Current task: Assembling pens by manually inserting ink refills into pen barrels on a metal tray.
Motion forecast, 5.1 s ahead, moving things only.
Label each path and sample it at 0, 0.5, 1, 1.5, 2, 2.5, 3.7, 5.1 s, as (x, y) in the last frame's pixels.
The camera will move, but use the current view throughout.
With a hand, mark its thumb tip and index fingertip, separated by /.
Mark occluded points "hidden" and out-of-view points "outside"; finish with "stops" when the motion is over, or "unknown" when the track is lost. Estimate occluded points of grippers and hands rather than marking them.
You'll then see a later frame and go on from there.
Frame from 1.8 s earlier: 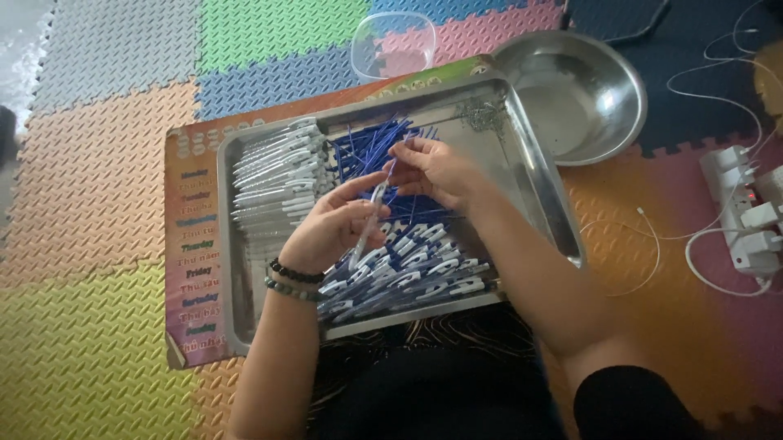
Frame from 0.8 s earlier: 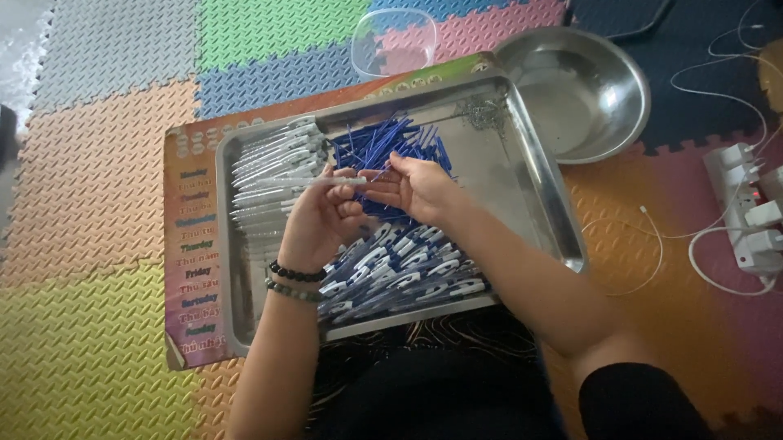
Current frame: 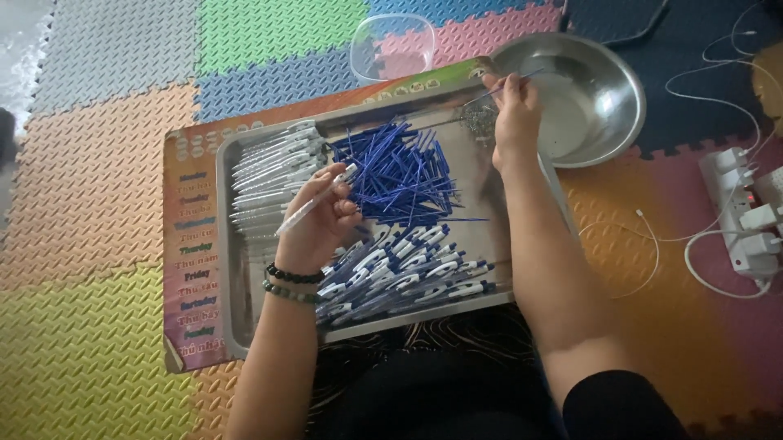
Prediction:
clear pen barrel with white clip: (317, 199) (277, 201) hidden hidden hidden hidden hidden hidden
clear pen barrel with white clip: hidden hidden hidden hidden (363, 198) (369, 196) (369, 194) (385, 209)
blue ink refill: (503, 87) (497, 90) (484, 97) (460, 112) (416, 134) (401, 143) (402, 153) (431, 132)
left hand: (322, 178)/(335, 161) (271, 204)/(275, 192) (318, 220)/(307, 201) (320, 270)/(319, 266) (358, 185)/(355, 169) (363, 188)/(366, 167) (365, 191)/(364, 167) (379, 209)/(386, 183)
right hand: (515, 78)/(502, 81) (506, 82)/(493, 86) (493, 87)/(483, 92) (471, 96)/(459, 102) (398, 146)/(400, 141) (378, 164)/(382, 154) (375, 171)/(376, 165) (392, 142)/(401, 154)

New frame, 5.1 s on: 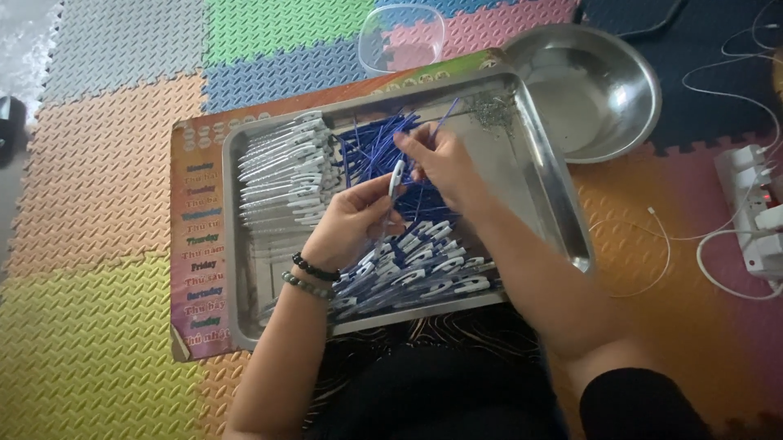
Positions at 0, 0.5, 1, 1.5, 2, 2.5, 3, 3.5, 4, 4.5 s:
clear pen barrel with white clip: (389, 204) (392, 208) (375, 205) (346, 185) (337, 201) (331, 196) (336, 197) (316, 186) (289, 186) (278, 192)
blue ink refill: (438, 127) (453, 130) (419, 135) hidden hidden hidden hidden hidden hidden hidden
blue ink refill: hidden hidden hidden hidden (388, 158) (426, 128) (539, 81) (543, 75) (518, 75) (513, 79)
left hand: (384, 204)/(391, 178) (389, 207)/(398, 179) (369, 192)/(371, 159) (351, 179)/(362, 171) (343, 178)/(354, 167) (341, 178)/(353, 167) (344, 180)/(354, 167) (313, 176)/(310, 142) (284, 187)/(291, 171) (336, 261)/(334, 257)
right hand: (398, 136)/(407, 149) (413, 115)/(433, 143) (397, 132)/(413, 130) (391, 150)/(366, 167) (406, 136)/(387, 143) (444, 111)/(431, 119) (540, 73)/(532, 78) (540, 69)/(532, 72) (515, 69)/(506, 75) (506, 73)/(499, 78)

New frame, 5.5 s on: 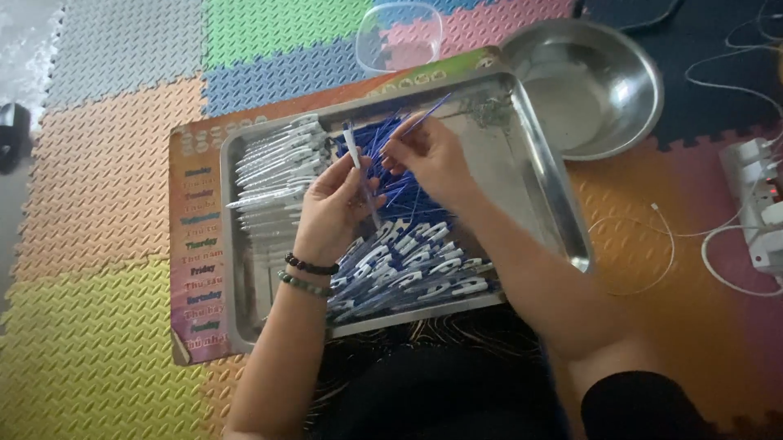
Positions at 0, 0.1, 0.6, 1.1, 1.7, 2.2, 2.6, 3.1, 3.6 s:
clear pen barrel with white clip: (362, 176) (363, 180) (366, 180) (367, 181) (366, 185) (384, 201) stops
blue ink refill: (416, 123) (406, 133) (404, 142) (405, 148) (409, 133) hidden hidden hidden hidden
left hand: (355, 172)/(355, 155) (355, 174)/(355, 154) (359, 180)/(362, 157) (360, 181)/(361, 156) (357, 179)/(358, 156) (378, 197)/(382, 171) stops
right hand: (389, 145)/(397, 140) (379, 155)/(387, 148) (371, 165)/(379, 155) (369, 166)/(376, 156) (387, 169)/(410, 116) (388, 132)/(393, 155) (389, 136)/(399, 155) (386, 140)/(394, 158) (391, 143)/(392, 154)

